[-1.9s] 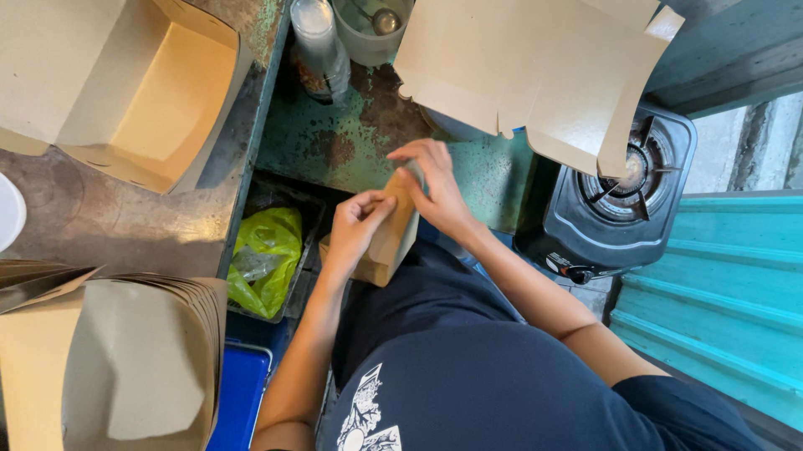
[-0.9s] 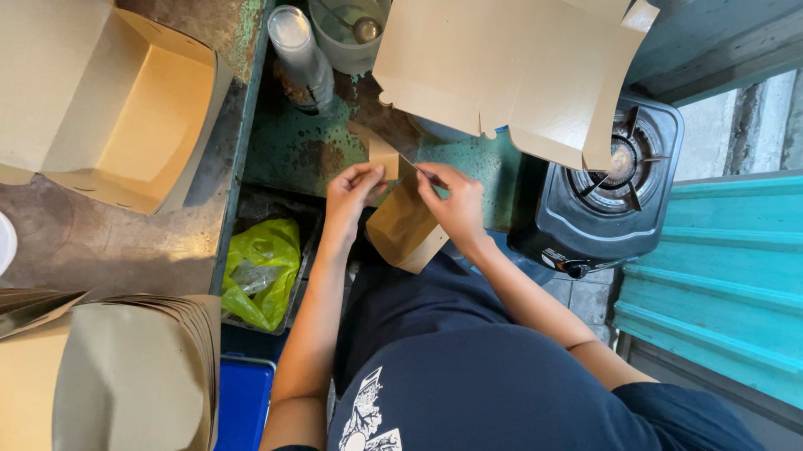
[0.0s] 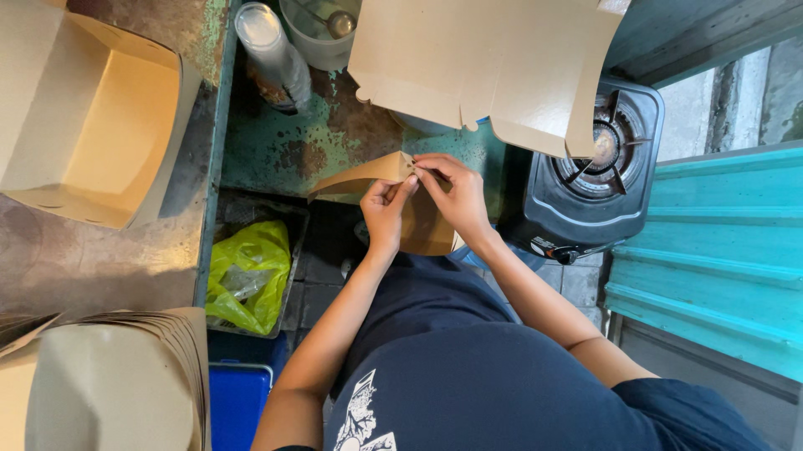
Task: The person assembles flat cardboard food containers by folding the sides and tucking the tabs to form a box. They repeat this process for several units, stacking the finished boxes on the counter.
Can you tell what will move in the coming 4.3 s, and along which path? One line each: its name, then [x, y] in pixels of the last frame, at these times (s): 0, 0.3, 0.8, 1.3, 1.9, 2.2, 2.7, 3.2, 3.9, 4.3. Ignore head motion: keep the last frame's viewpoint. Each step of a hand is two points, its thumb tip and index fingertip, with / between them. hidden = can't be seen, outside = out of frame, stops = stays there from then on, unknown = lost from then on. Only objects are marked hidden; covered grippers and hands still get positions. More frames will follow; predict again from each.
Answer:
brown cardboard food box: [408, 200] [408, 201] [409, 200] [407, 198] [404, 199] [404, 199] [399, 199] [388, 195] [352, 152] [357, 156]
left hand: [410, 180]/[408, 175] [407, 180]/[400, 164] [407, 177]/[406, 166] [406, 179]/[407, 175] [398, 174]/[404, 175] [399, 181]/[406, 176] [391, 178]/[402, 177] [362, 181]/[375, 173] [396, 200]/[390, 192] [417, 208]/[411, 207]
right hand: [420, 172]/[418, 163] [417, 174]/[415, 164] [422, 166]/[422, 158] [416, 167]/[413, 157] [412, 168]/[411, 156] [412, 173]/[412, 159] [406, 184]/[401, 159] [445, 167]/[439, 129] [412, 187]/[411, 171] [411, 175]/[421, 173]

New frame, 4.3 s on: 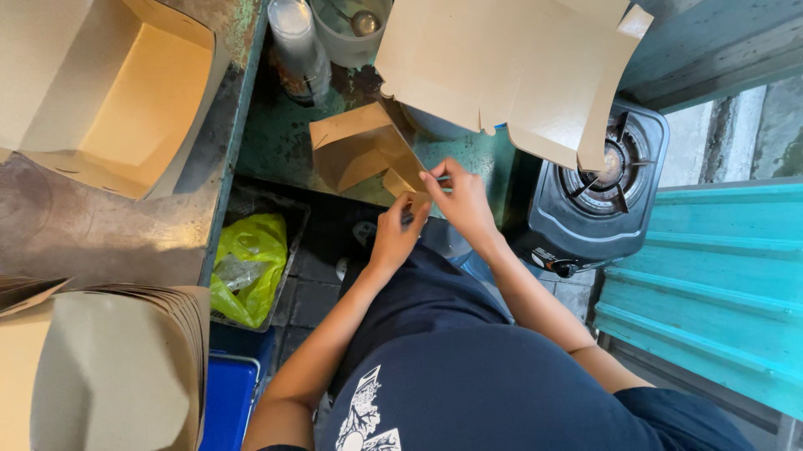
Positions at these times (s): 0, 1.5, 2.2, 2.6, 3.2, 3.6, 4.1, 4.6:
brown cardboard food box: [370, 153] [371, 172] [366, 177] [364, 178] [361, 177] [368, 167] [368, 159] [369, 159]
left hand: [425, 209]/[418, 208] [427, 197]/[427, 185] [429, 192]/[431, 181] [426, 186]/[429, 177] [425, 183]/[429, 172] [429, 179]/[429, 170] [429, 185]/[420, 170] [430, 187]/[415, 181]
right hand: [423, 176]/[433, 175] [441, 190]/[435, 183] [438, 184]/[436, 178] [433, 179]/[430, 173] [435, 173]/[429, 164] [441, 168]/[440, 161] [437, 173]/[444, 168] [442, 177]/[445, 174]

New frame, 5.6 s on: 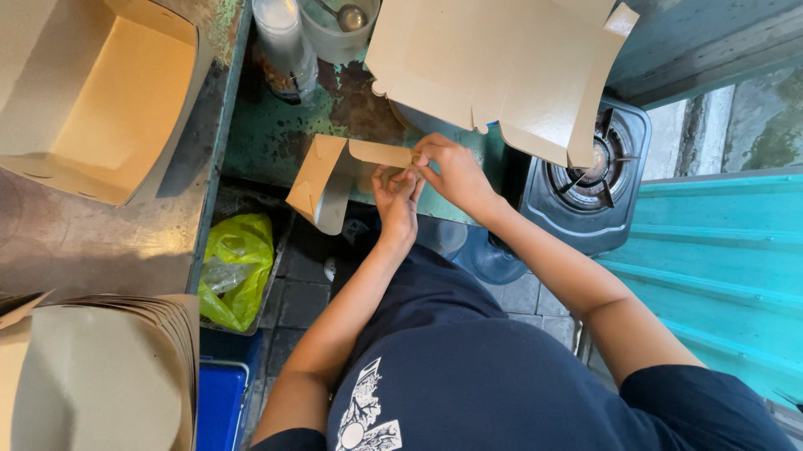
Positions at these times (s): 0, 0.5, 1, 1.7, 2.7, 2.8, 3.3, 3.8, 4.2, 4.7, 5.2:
brown cardboard food box: [348, 172] [346, 187] [346, 184] [347, 190] [343, 185] [344, 188] [344, 190] [338, 195] [353, 192] [369, 193] [367, 179]
left hand: [410, 176]/[391, 162] [411, 178]/[384, 156] [410, 174]/[408, 162] [407, 173]/[409, 172] [403, 175]/[411, 172] [403, 177]/[409, 172] [400, 178]/[406, 173] [396, 167]/[398, 166] [378, 228]/[363, 190] [292, 200]/[293, 195] [286, 202]/[300, 200]
right hand: [419, 168]/[424, 164] [420, 173]/[421, 169] [418, 166]/[422, 162] [428, 174]/[423, 169] [418, 175]/[417, 165] [418, 177]/[417, 168] [418, 177]/[420, 172] [410, 192]/[415, 162] [436, 166]/[428, 146] [418, 102]/[443, 39] [397, 117]/[389, 108]

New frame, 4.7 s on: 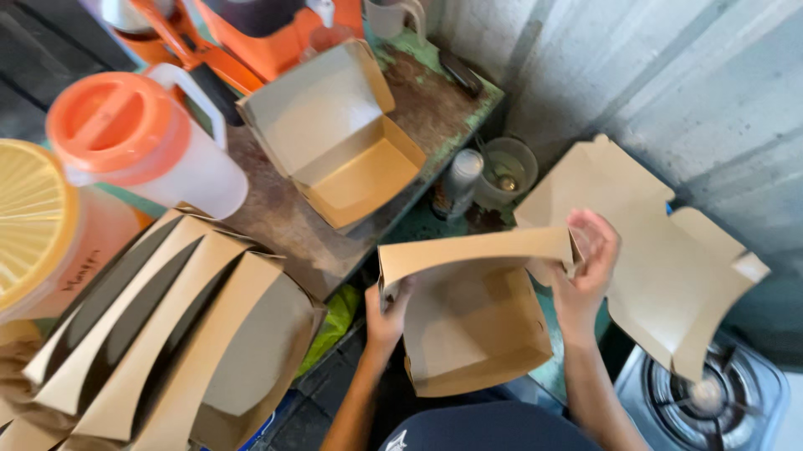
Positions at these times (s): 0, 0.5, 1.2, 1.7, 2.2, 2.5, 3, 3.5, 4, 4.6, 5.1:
brown cardboard food box: [474, 301] [469, 299] [450, 208] [434, 186] [390, 136] [339, 112] [342, 126] [353, 135] [355, 143] [357, 146] [334, 143]
brown cardboard food box: [640, 251] [640, 251] [640, 251] [640, 251] [640, 251] [640, 251] [640, 251] [640, 251] [640, 251] [640, 251] [650, 233]
left hand: [411, 282]/[413, 279] [407, 281]/[414, 285] [389, 208]/[402, 213] [373, 191]/[365, 171] [316, 158]/[293, 152] [280, 158]/[280, 169] [292, 165]/[291, 167] [309, 180]/[304, 180] [326, 197]/[304, 181] [334, 211]/[300, 211] [526, 214]/[518, 180]
right hand: [543, 251]/[578, 218] [513, 261]/[508, 253] [501, 174]/[490, 181] [482, 144]/[478, 134] [454, 108]/[445, 99] [395, 85]/[391, 90] [397, 106]/[402, 111] [403, 120]/[410, 116] [402, 131]/[404, 125] [408, 152]/[412, 119] [678, 304]/[728, 308]

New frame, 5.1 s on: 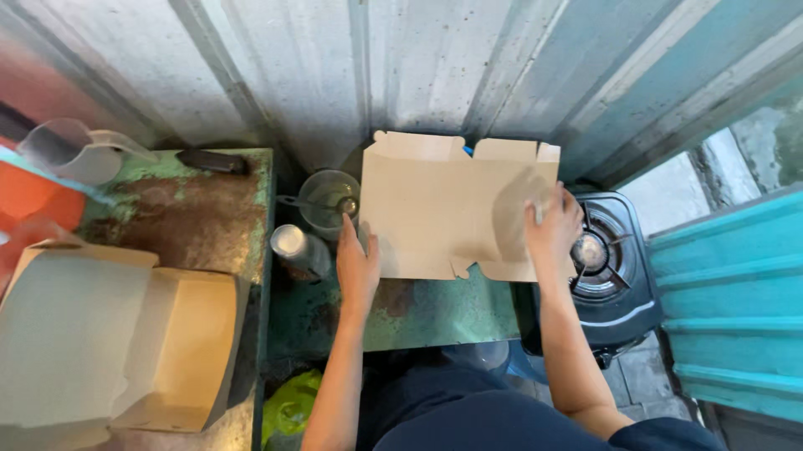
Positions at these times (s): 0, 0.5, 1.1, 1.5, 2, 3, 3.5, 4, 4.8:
brown cardboard food box: [458, 209] [468, 205] [485, 181] [400, 286] [332, 409] [360, 410] [363, 382] [355, 378] [347, 377]
left hand: [373, 232]/[345, 208] [385, 236]/[356, 214] [353, 220]/[315, 196] [258, 299]/[247, 286] [262, 382]/[249, 372] [361, 337]/[325, 325] [371, 326]/[337, 313] [354, 335]/[359, 323] [349, 329]/[357, 321]
right hand: [529, 206]/[558, 185] [542, 221]/[564, 209] [609, 203]/[629, 182] [562, 249]/[524, 228] [379, 288]/[349, 264] [407, 354]/[374, 331] [362, 305]/[356, 313] [362, 313]/[372, 304] [365, 309]/[375, 300]

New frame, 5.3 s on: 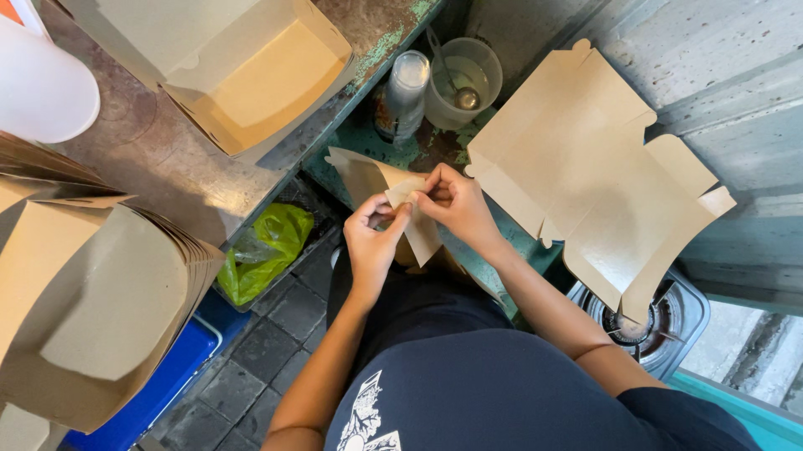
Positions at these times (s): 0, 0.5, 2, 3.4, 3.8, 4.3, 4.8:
brown cardboard food box: [404, 219] [405, 220] [408, 217] [399, 211] [392, 195] [384, 217] [391, 222]
left hand: [408, 206]/[402, 196] [395, 201]/[403, 203] [400, 203]/[400, 198] [422, 223]/[419, 203] [308, 206]/[332, 181] [343, 196]/[358, 193] [365, 230]/[373, 226]
right hand: [417, 196]/[430, 193] [415, 203]/[420, 199] [421, 195]/[427, 191] [429, 223]/[416, 165] [459, 227]/[479, 196] [434, 243]/[421, 225] [397, 202]/[397, 190]

